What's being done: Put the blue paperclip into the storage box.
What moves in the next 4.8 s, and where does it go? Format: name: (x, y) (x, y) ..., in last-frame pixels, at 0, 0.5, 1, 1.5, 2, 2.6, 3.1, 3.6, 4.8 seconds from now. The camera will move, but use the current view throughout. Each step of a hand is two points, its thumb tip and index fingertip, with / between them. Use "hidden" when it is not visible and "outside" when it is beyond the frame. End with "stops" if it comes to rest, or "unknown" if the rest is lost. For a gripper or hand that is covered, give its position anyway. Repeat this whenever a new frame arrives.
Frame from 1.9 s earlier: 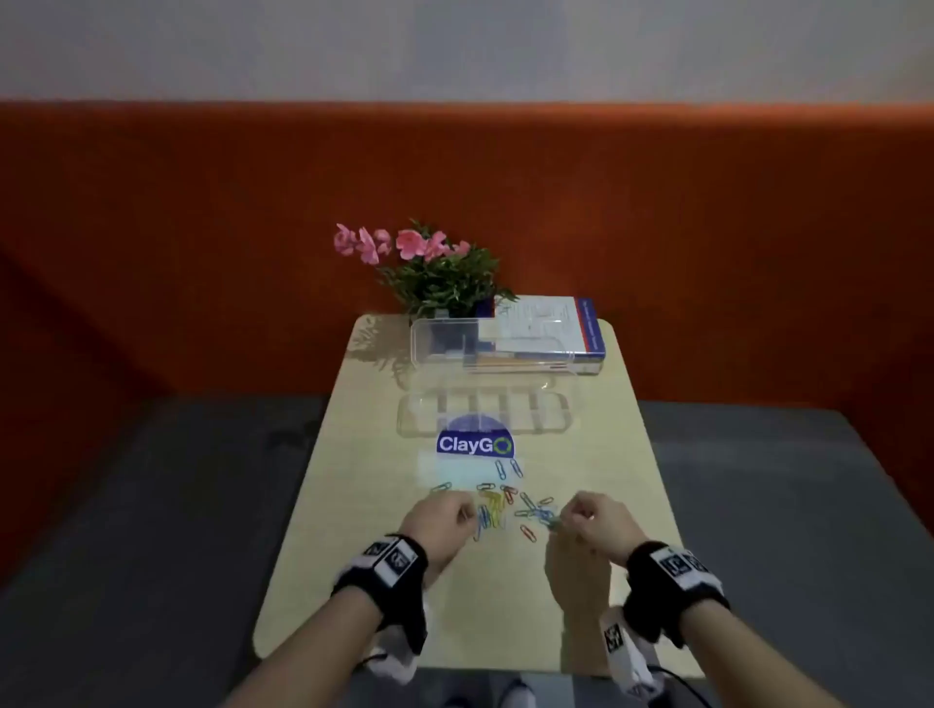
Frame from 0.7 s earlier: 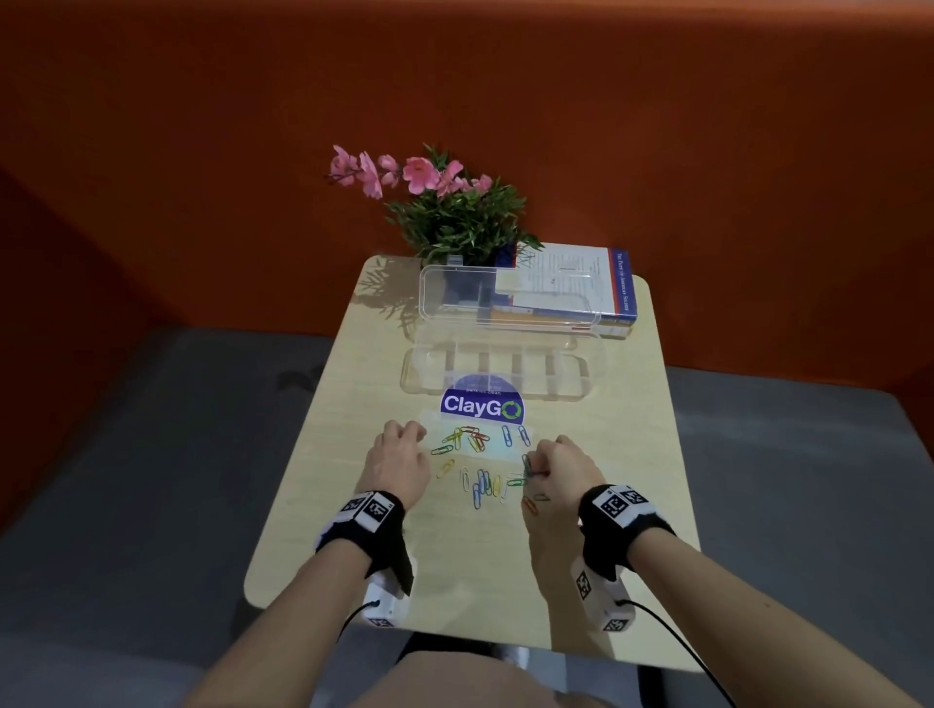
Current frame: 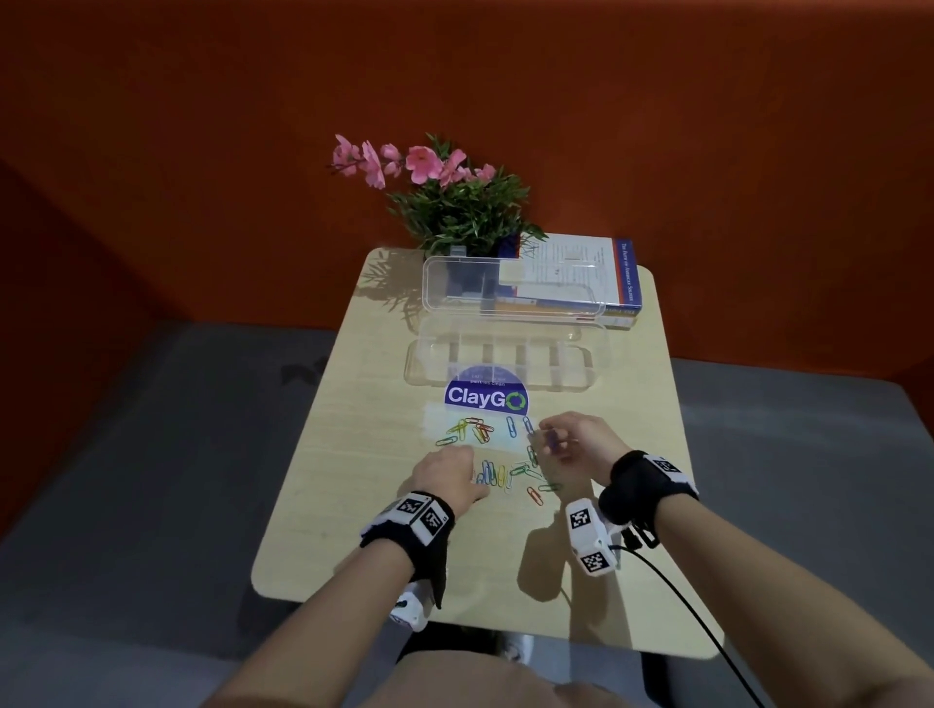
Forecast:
bunch of blue paperclips: (486, 473) (486, 473) hidden hidden hidden hidden hidden hidden (448, 344)
left hand: (487, 481)/(468, 474) (454, 484)/(465, 486) (482, 469)/(492, 447) (477, 476)/(475, 470) (520, 425)/(508, 419) (504, 418)/(511, 416) (498, 442)/(501, 431) (491, 431)/(500, 424) (390, 339)/(412, 336)
right hand: (545, 425)/(542, 429) (523, 433)/(529, 433) (547, 427)/(550, 415) (545, 426)/(542, 416) (554, 429)/(555, 429) (586, 434)/(578, 432) (569, 448)/(579, 443) (568, 441)/(571, 442) (455, 319)/(446, 314)

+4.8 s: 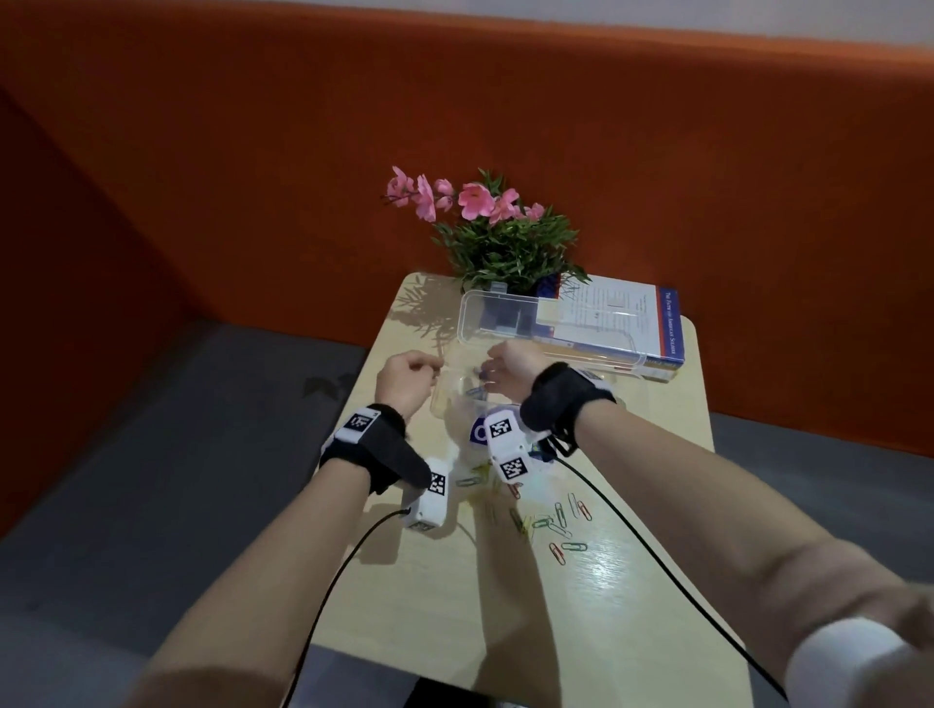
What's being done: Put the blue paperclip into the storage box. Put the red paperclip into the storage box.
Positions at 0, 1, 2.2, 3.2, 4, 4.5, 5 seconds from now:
bunch of red paperclips: (501, 469) (501, 469) hidden (607, 502) (557, 424) (504, 394) (504, 394)
left hand: (422, 372)/(445, 370) (480, 469)/(480, 454) (523, 469)/(536, 470) (544, 517)/(540, 516) (492, 370)/(505, 374) (451, 380)/(473, 374) (466, 484)/(483, 456)
right hand: (491, 358)/(482, 350) (535, 480)/(537, 480) (586, 513)/(587, 510) (608, 503)/(609, 500) (564, 415)/(552, 410) (521, 355)/(511, 361) (511, 482)/(508, 482)

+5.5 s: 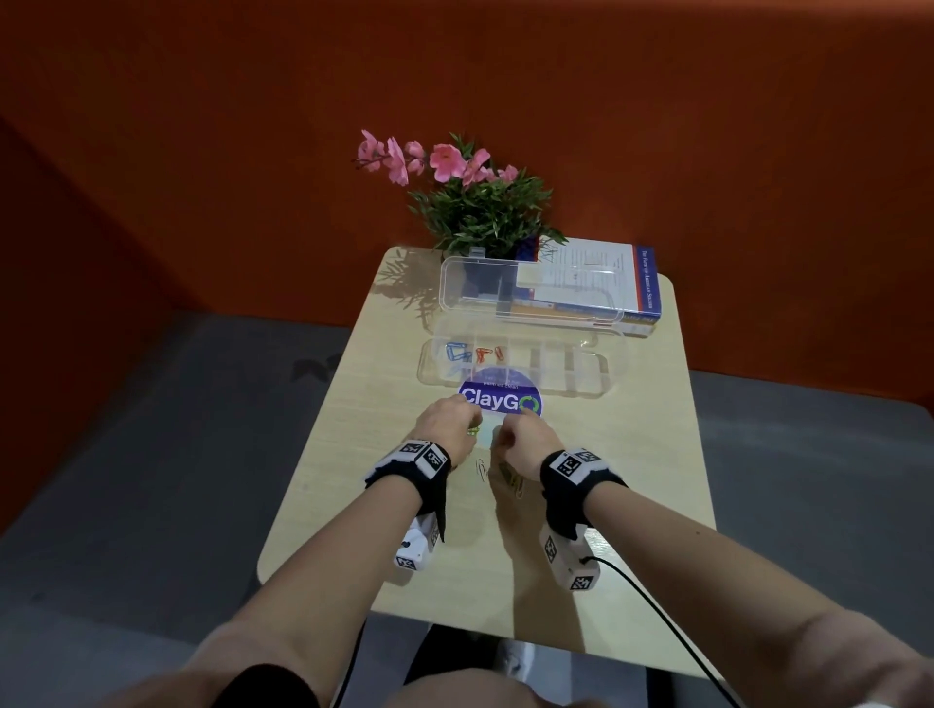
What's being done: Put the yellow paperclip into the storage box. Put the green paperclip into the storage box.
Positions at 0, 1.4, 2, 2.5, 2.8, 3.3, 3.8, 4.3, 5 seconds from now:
bunch of yellow paperclips: hidden hidden hidden hidden (546, 348) (529, 358) stops
left hand: (469, 431)/(476, 418) (463, 449)/(452, 457) (459, 465)/(455, 461) (463, 441)/(455, 454) (478, 406)/(462, 412) (509, 348)/(515, 350) (519, 322)/(530, 334) (437, 453)/(455, 438) (460, 437)/(464, 434)
right hand: (506, 445)/(501, 441) (521, 481)/(516, 476) (536, 462)/(555, 459) (538, 431)/(529, 429) (547, 333)/(531, 334) (565, 359)/(552, 358) (589, 427)/(571, 418) (560, 471)/(550, 460) (573, 454)/(574, 462)

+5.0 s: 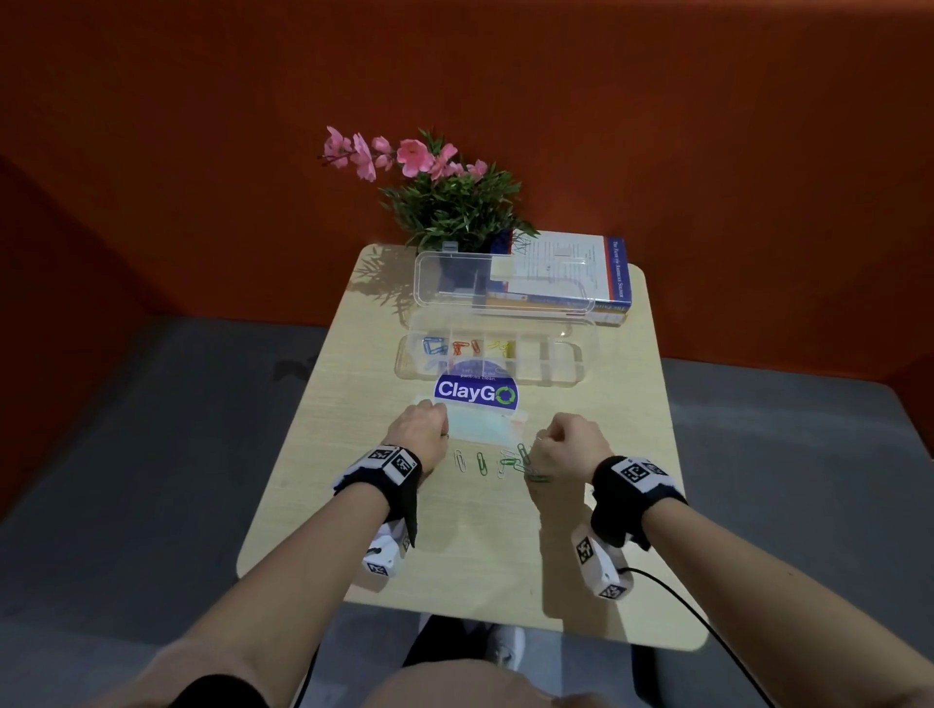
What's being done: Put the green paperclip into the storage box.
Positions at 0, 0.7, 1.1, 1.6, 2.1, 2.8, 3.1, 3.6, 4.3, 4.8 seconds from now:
left hand: (438, 428)/(443, 426) (444, 424)/(456, 432) (448, 421)/(457, 436) (439, 437)/(448, 437) (466, 465)/(460, 448) (446, 452)/(463, 446) (448, 454)/(464, 450) (502, 465)/(504, 450) (494, 454)/(500, 447) (481, 455)/(496, 445)
right hand: (548, 441)/(549, 448) (538, 423)/(526, 448) (530, 471)/(530, 468) (531, 472)/(536, 462) (526, 441)/(529, 439) (510, 448)/(509, 446) (519, 439)/(519, 445) (515, 460)/(513, 451) (527, 456)/(534, 453) (557, 387)/(544, 381)

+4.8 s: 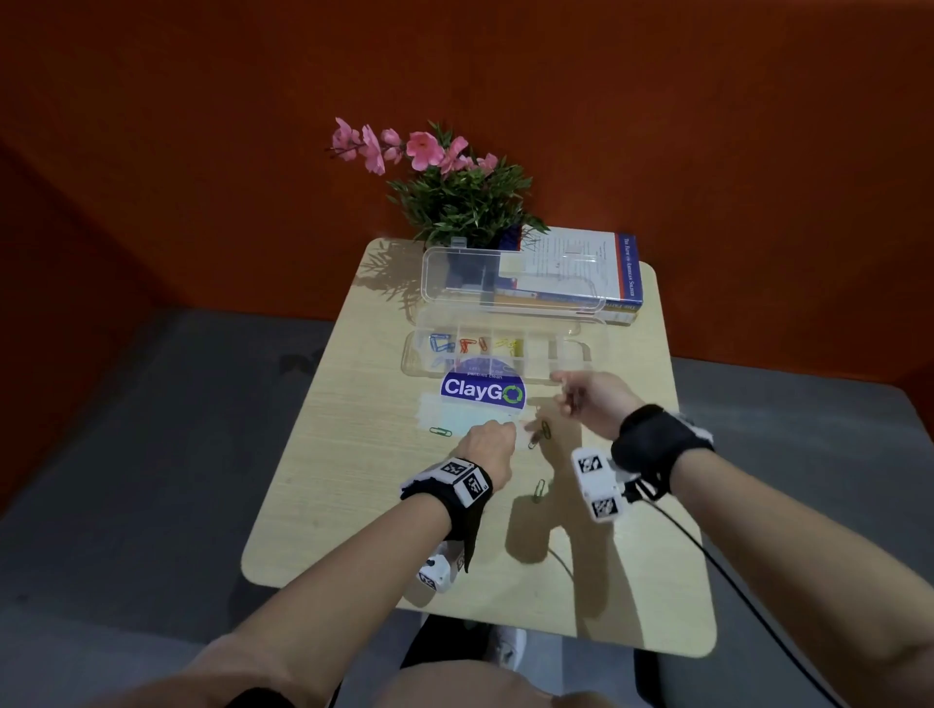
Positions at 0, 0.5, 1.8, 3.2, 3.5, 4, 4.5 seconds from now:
bunch of white paperclips: (566, 394) (541, 354) stops
bunch of green paperclips: (541, 432) (541, 432) (541, 432) (556, 453) hidden hidden hidden
left hand: (487, 454)/(502, 445) (489, 451)/(500, 442) (538, 342)/(555, 343) (435, 431)/(445, 423) (440, 435)/(444, 431) (480, 456)/(495, 450) (484, 460)/(485, 453)
right hand: (566, 387)/(552, 381) (569, 316)/(566, 319) (560, 436)/(558, 421) (575, 446)/(562, 446) (555, 456)/(559, 451) (547, 453)/(548, 455) (555, 494)/(543, 483)

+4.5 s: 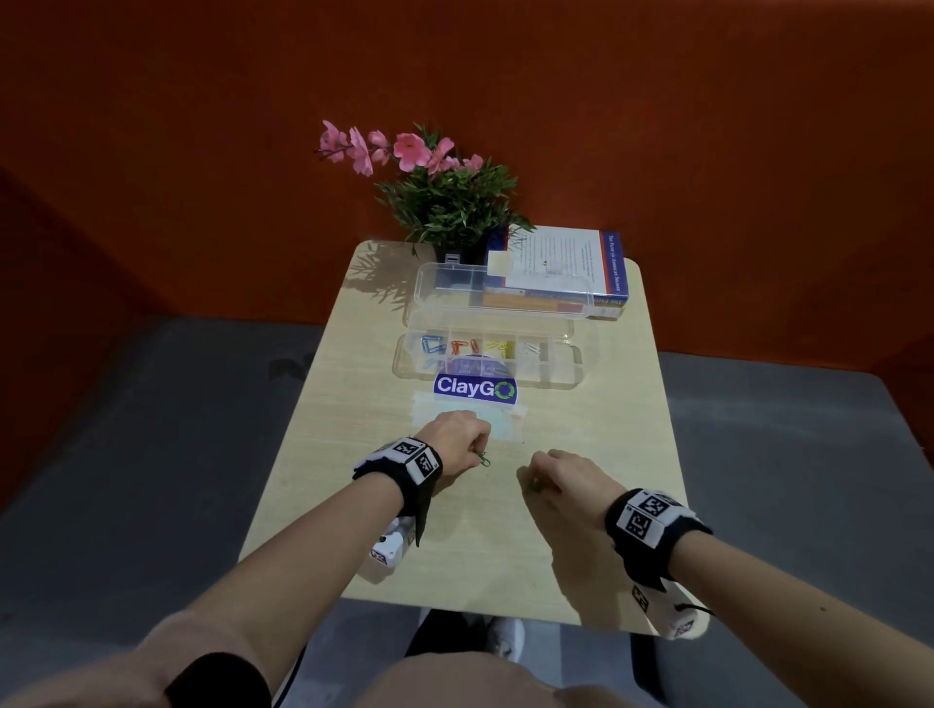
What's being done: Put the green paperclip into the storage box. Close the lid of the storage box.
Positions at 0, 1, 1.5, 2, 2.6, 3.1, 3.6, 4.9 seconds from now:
clear plastic storage box with hinged lid: (493, 327) (493, 327) (493, 327) (493, 327) (493, 327) (501, 321) (505, 342) (504, 362)
left hand: (478, 455)/(479, 448) (469, 449)/(481, 440) (466, 452)/(479, 452) (544, 387)/(546, 382) (520, 315)/(534, 309) (434, 291)/(417, 294) (408, 269)/(430, 294) (440, 373)/(448, 311)
right hand: (548, 486)/(537, 475) (547, 480)/(539, 476) (586, 339)/(583, 329) (603, 414)/(588, 399) (615, 355)/(600, 342) (580, 281)/(589, 296) (611, 274)/(586, 290) (560, 380)/(573, 340)

